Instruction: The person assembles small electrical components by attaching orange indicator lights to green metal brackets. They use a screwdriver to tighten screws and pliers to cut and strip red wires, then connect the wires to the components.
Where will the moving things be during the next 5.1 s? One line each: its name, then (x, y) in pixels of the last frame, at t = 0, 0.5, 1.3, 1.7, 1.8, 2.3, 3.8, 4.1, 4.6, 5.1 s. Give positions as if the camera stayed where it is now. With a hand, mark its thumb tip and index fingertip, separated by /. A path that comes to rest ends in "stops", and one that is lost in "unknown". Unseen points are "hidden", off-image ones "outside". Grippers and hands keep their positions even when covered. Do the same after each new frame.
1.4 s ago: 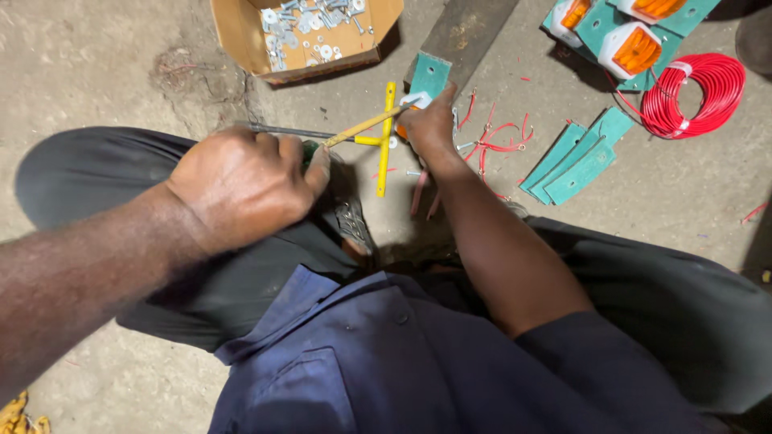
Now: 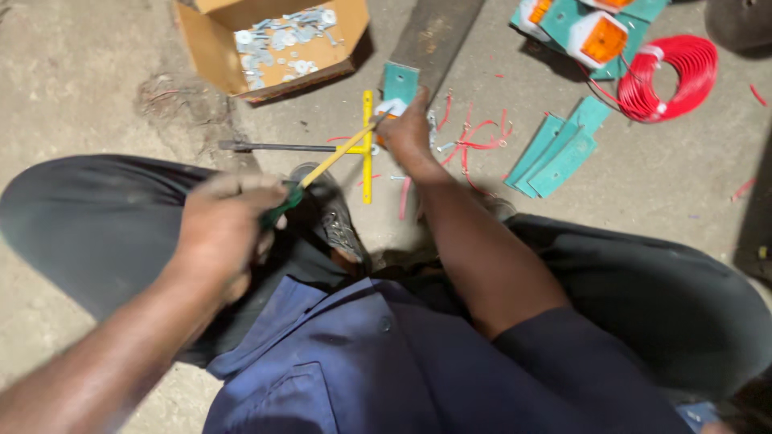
screwdriver with green handle and yellow shaft: (316, 174) (313, 170) (311, 173) (303, 155) (308, 163) (294, 151) (301, 172) (306, 161) (310, 173) (304, 181)
left hand: (290, 186)/(288, 172) (287, 197)/(289, 184) (291, 194)/(287, 180) (294, 202)/(295, 177) (293, 192)/(287, 174) (283, 204)/(287, 191) (294, 189)/(288, 176) (289, 194)/(297, 170) (292, 198)/(296, 179) (306, 201)/(303, 182)

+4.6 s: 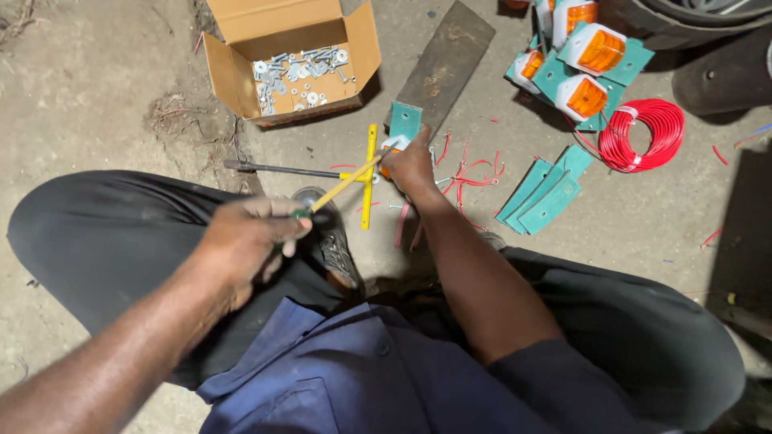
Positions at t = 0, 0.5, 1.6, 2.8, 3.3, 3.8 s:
screwdriver with green handle and yellow shaft: (326, 199) (322, 207) (316, 197) (354, 199) (363, 228) (363, 228)
orange indicator light on green bracket: (397, 142) (400, 143) (402, 139) (442, 165) (410, 181) (389, 154)
left hand: (298, 221)/(302, 203) (312, 225)/(310, 206) (298, 229)/(305, 205) (370, 212)/(362, 194) (417, 224)/(404, 182) (395, 192)/(387, 161)
right hand: (382, 153)/(414, 129) (383, 151)/(419, 125) (387, 152)/(420, 124) (421, 168)/(454, 149) (407, 173)/(421, 162) (417, 152)/(403, 163)

